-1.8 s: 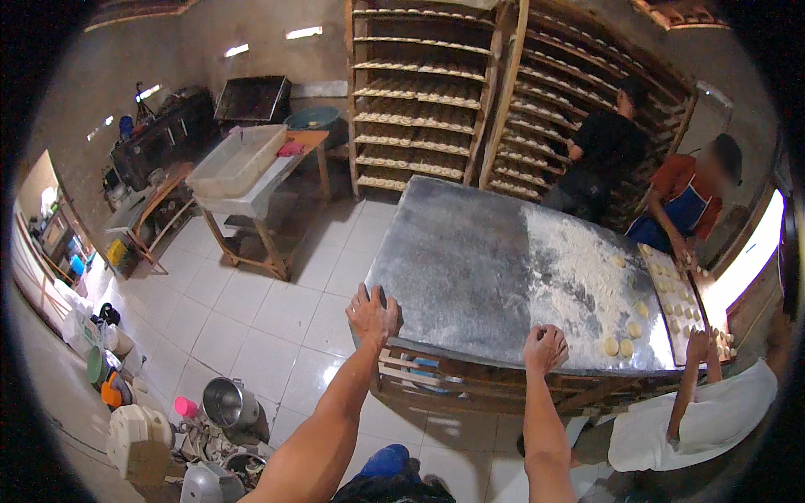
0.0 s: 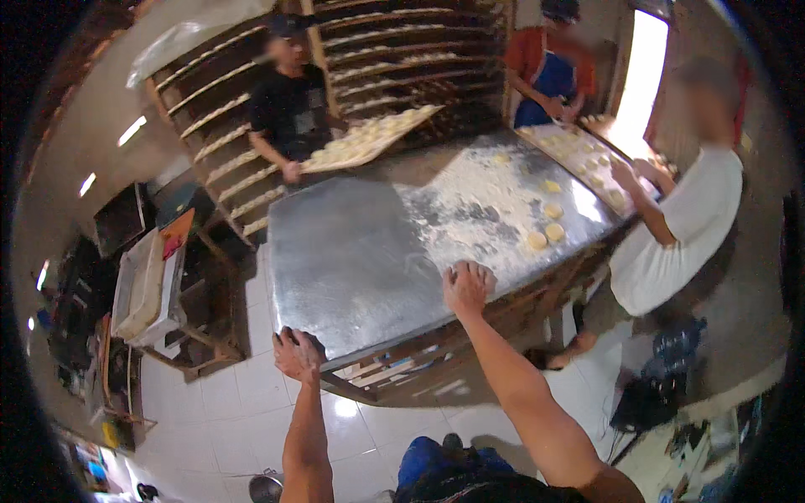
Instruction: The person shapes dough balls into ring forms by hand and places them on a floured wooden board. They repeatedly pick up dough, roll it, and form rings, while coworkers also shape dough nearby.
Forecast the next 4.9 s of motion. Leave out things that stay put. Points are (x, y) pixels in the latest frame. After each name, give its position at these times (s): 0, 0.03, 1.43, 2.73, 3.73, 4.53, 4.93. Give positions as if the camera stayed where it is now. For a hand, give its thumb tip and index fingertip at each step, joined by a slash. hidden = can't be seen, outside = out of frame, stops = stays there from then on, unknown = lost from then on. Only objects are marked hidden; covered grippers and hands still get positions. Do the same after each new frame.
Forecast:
floured wooden board: hidden hidden hidden hidden (368, 83) (368, 83) (340, 247)
left hand: (295, 332)/(281, 330) (294, 332)/(280, 330) (267, 337)/(280, 340) (287, 325)/(282, 335) (283, 325)/(282, 337) (252, 344)/(266, 339) (267, 324)/(273, 327)
right hand: (449, 270)/(458, 268) (451, 270)/(459, 267) (451, 265)/(455, 268) (455, 262)/(462, 262) (454, 262)/(462, 264) (476, 256)/(472, 253) (451, 268)/(452, 269)

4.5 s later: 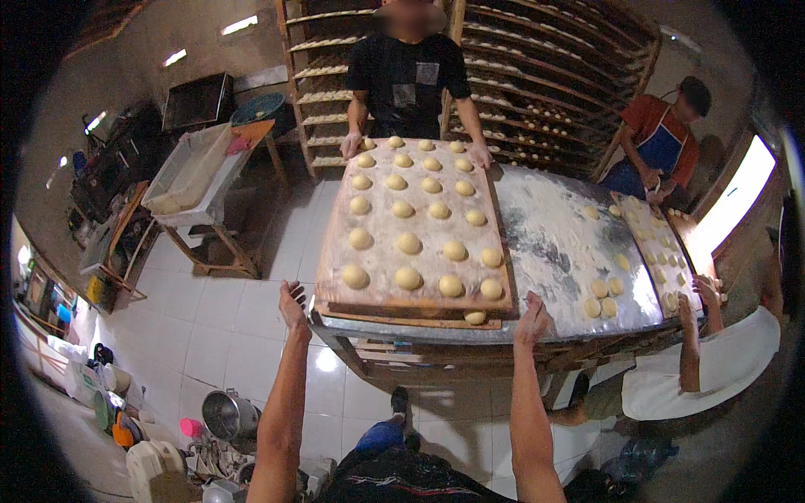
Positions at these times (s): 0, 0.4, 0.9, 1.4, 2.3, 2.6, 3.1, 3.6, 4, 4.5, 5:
dough ball shaped into a ring: (450, 285) (450, 285) (450, 285) (450, 285) (450, 285) (450, 295) (459, 297) (543, 266) stops
pale dough ball: (491, 288) (491, 288) (491, 288) (491, 288) (491, 288) (488, 300) (510, 293) (576, 257) stops
pale dough ball: (454, 250) (454, 250) (454, 250) (454, 250) (454, 250) (454, 250) (454, 250) (454, 250) (454, 250) (450, 264) (543, 296)
pale dough ball: (491, 257) (491, 257) (491, 257) (491, 257) (491, 257) (491, 257) (491, 257) (491, 257) (491, 257) (488, 269) (547, 243)
left hand: (285, 281)/(300, 281) (311, 270)/(314, 274) (304, 271)/(305, 274) (296, 283)/(298, 286) (393, 293)/(392, 281) (444, 298)/(431, 284) (455, 313)/(446, 294) (539, 274)/(536, 255) (556, 272)/(551, 249) (445, 262)/(428, 257) (541, 301)/(532, 289)
right hand: (535, 298)/(531, 292) (508, 299)/(508, 300) (489, 240)/(494, 242) (470, 235)/(481, 224) (514, 324)/(518, 317) (486, 303)/(497, 295) (494, 303)/(504, 287) (570, 258)/(574, 246) (552, 244)/(562, 226) (485, 274)/(488, 261) (543, 247)/(546, 237)

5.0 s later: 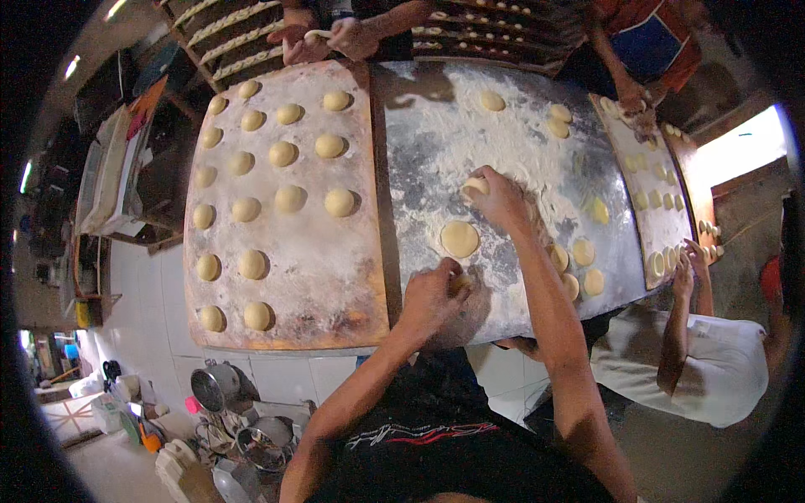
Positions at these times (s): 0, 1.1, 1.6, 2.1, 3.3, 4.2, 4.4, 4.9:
pale dough ball: (213, 318) (246, 312) (459, 285) hidden (436, 284) stops
pale dough ball: (258, 316) (371, 209) (417, 207) stops
thin wood strip: hidden hidden hidden hidden (268, 298) (287, 466) (197, 322) (182, 402)
left hand: (457, 291)/(446, 269) (245, 307)/(227, 308) (442, 303)/(434, 286) (227, 327)/(218, 313) (219, 316)/(219, 305) (252, 490)/(249, 479) (156, 386)/(163, 392) (218, 339)/(210, 320)
right hand: (473, 191)/(478, 175) (347, 233)/(357, 210) (526, 161)/(526, 153) (381, 223)/(389, 223) (326, 232)/(329, 256) (364, 240)/(368, 261) (355, 250)/(361, 272) (354, 250)/(362, 271)

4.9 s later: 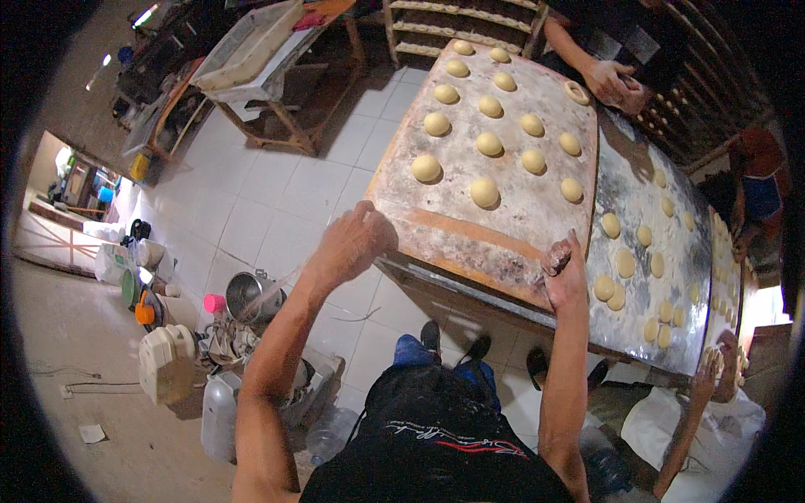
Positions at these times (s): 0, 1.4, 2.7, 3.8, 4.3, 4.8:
thin wood strip: (277, 289) hidden hidden hidden hidden (335, 344)
left hand: (378, 243)/(383, 220) (455, 392)/(439, 387) (310, 391)/(310, 398) (297, 388)/(297, 388) (298, 355)/(301, 357) (364, 324)/(364, 320)
right hand: (571, 230)/(569, 250) (585, 254)/(586, 262) (495, 260)/(503, 240) (521, 248)/(536, 228) unknown

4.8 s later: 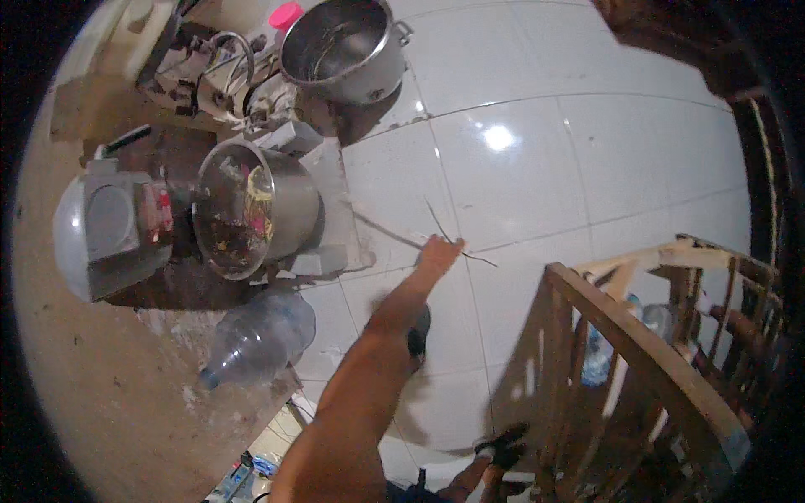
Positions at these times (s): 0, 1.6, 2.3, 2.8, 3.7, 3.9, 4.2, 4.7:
left hand: (450, 254)/(454, 246) (305, 358)/(291, 299) unknown

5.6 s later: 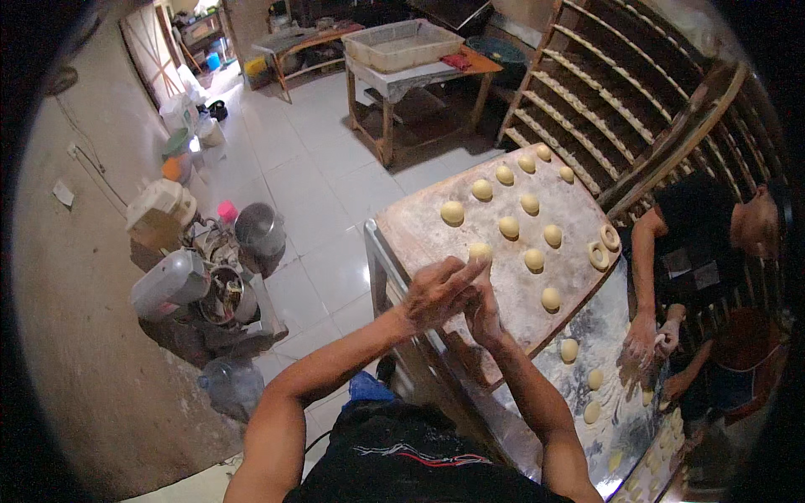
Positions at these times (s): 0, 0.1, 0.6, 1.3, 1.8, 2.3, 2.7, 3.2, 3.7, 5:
dough ball shaped into a ring: (459, 277) (451, 268) (407, 223) (403, 229) (402, 222) stops
dough ball shaped into a ring: (452, 213) (452, 213) (452, 213) (441, 219) (567, 386) (578, 393) (572, 382) (569, 377) (555, 386) (515, 318)
small white dough tool: hidden hidden hidden (452, 258) (516, 355) (565, 438) (567, 423) (568, 402) (569, 378) hidden
left hand: (464, 270)/(467, 236) (444, 253)/(442, 221) (395, 200)/(398, 197) (399, 220)/(395, 203) (561, 390)/(575, 381) (575, 392)/(577, 381) (568, 385)/(583, 367) (579, 351)/(582, 332) (574, 345)/(581, 314) (522, 306)/(528, 284)
right hand: (477, 267)/(459, 269) (464, 249)/(451, 255) (410, 213)/(412, 208) (439, 226)/(454, 217) (568, 392)/(589, 386) (574, 425)/(581, 425) (572, 389)/(576, 385) (561, 384)/(593, 372) (592, 387)/(581, 372) (522, 301)/(518, 296)

